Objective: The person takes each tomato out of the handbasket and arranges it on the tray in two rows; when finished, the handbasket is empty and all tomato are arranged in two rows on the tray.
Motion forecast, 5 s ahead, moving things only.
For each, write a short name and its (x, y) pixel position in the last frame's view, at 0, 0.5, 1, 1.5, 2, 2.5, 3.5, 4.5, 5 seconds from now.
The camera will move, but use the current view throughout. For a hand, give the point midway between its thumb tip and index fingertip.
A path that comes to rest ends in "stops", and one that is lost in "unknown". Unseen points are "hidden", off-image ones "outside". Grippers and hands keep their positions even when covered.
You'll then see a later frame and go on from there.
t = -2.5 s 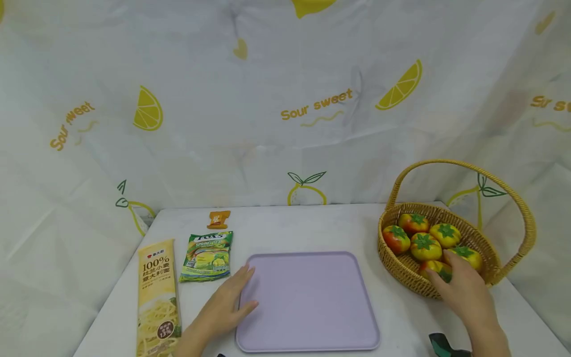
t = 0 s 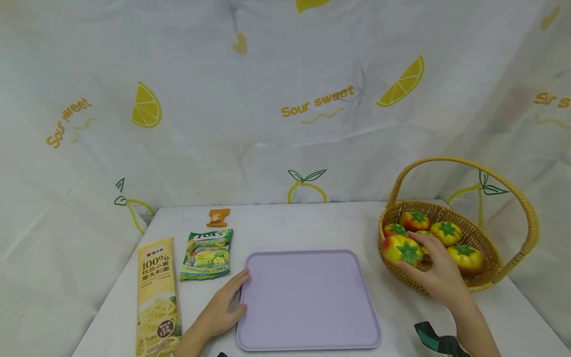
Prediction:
yellow-red tomato: (402, 252) (344, 261) (303, 261) (278, 262) (275, 261) stops
right hand: (410, 249) (351, 259) (308, 259) (284, 259) (281, 258) (279, 255) (280, 254) (362, 240) (420, 235)

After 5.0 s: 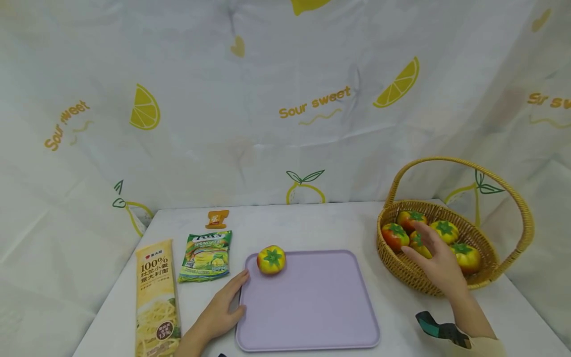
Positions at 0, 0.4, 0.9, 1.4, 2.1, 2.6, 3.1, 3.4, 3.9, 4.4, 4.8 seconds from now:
yellow-red tomato: (420, 244) (420, 244) (422, 243) (422, 243) (424, 242) (417, 236) (384, 240) (359, 248) (326, 256) (309, 259) (306, 257)
right hand: (417, 234) (427, 230) (430, 234) (431, 240) (432, 238) (423, 231) (390, 239) (365, 246) (330, 254) (312, 257) (310, 255)

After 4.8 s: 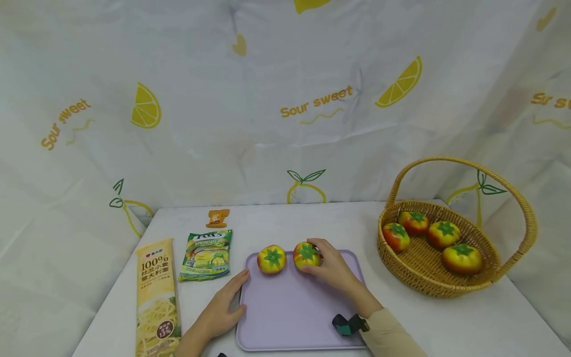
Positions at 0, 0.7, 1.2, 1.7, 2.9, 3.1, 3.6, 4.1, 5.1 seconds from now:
right hand: (310, 255) (311, 255) (313, 253) (327, 249) (406, 225) (406, 224) (407, 227) (406, 230) (408, 226)

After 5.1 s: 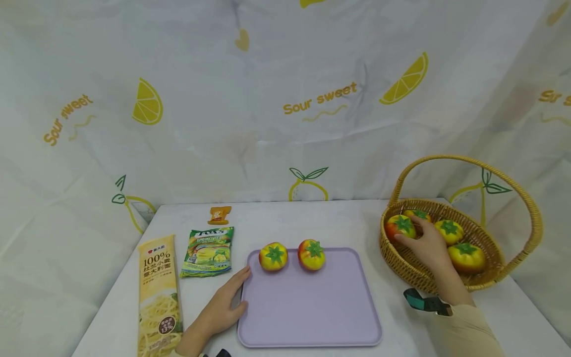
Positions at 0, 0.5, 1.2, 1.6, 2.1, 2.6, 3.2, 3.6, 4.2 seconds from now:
yellow-red tomato: (401, 229) (391, 229) (351, 250) (344, 253) stops
right hand: (411, 225) (402, 227) (359, 249) (352, 252) (352, 253) (353, 252) (361, 251) (391, 241) (446, 237)

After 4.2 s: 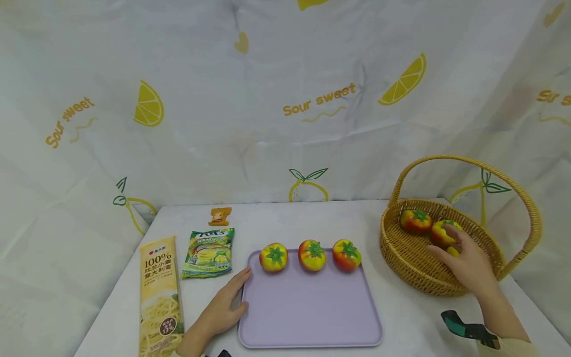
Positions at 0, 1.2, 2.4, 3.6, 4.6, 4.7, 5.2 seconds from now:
yellow-red tomato: (455, 254) (457, 254) (450, 243) (338, 279) (285, 296) (282, 297) (276, 298)
right hand: (446, 236) (470, 246) (459, 239) (342, 276) (288, 294) (284, 294) (278, 294)

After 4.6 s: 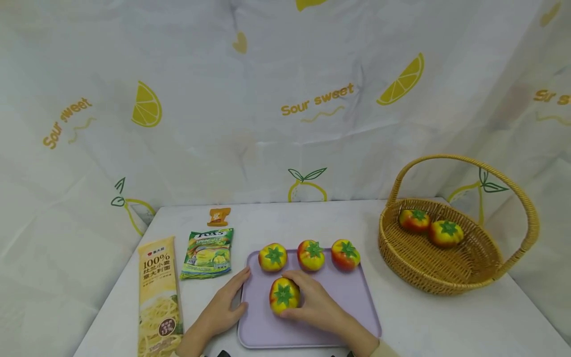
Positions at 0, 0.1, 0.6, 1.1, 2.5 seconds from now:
yellow-red tomato: (285, 297) (281, 297) (275, 298) stops
right hand: (287, 294) (283, 295) (277, 294) (276, 294) (332, 261)

